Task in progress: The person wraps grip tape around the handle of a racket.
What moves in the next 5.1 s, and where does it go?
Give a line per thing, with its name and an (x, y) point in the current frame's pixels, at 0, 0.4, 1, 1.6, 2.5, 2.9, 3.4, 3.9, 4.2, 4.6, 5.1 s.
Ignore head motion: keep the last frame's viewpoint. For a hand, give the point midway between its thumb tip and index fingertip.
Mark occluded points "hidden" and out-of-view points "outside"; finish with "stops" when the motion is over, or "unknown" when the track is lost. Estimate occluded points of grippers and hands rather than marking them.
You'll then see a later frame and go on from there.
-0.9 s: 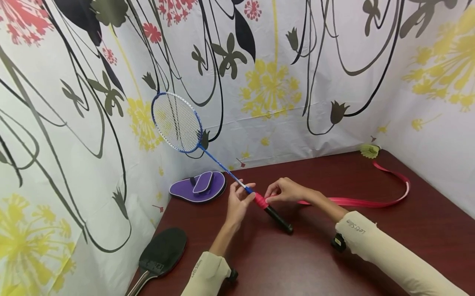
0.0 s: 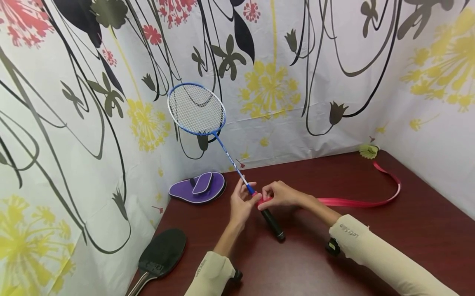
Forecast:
red grip tape: (343, 202) (343, 202) (348, 203) (347, 203) (341, 204) (341, 205) (337, 204) stops

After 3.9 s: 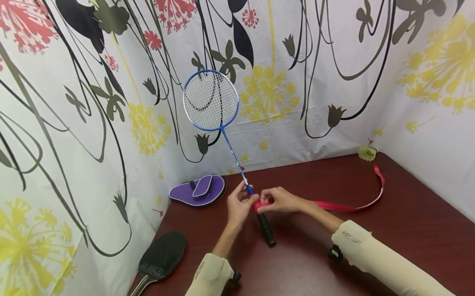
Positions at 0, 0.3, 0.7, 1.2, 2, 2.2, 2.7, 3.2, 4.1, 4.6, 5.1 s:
blue badminton racket: (232, 150) (232, 151) (231, 151) (230, 153) (228, 156) (227, 156) (228, 153) (225, 156) (224, 156) (221, 157) (226, 155)
red grip tape: (332, 206) (335, 208) (336, 208) (335, 209) (330, 206) (328, 205) (322, 203) (321, 203) (358, 209) (355, 208) (352, 208)
right hand: (265, 208) (270, 208) (271, 208) (266, 207) (265, 208) (265, 208) (265, 208) (266, 209) (278, 209) (273, 208) (269, 210)

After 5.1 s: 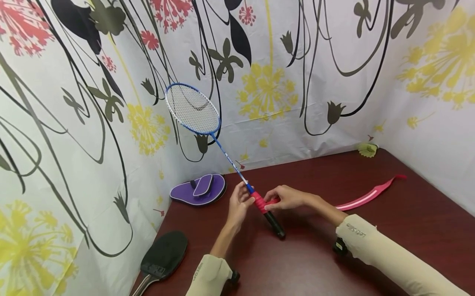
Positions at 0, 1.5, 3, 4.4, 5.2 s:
blue badminton racket: (225, 154) (230, 150) (233, 146) (230, 145) (225, 148)
red grip tape: (352, 205) (347, 205) (338, 206) stops

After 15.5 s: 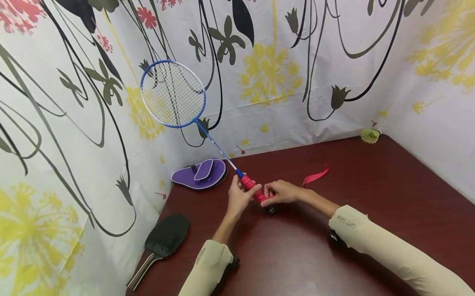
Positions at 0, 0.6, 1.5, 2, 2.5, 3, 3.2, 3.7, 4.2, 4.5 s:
blue badminton racket: (213, 141) (214, 138) (219, 136) (218, 139) (218, 138) (223, 132) (222, 134) (216, 141) (214, 144) (213, 144)

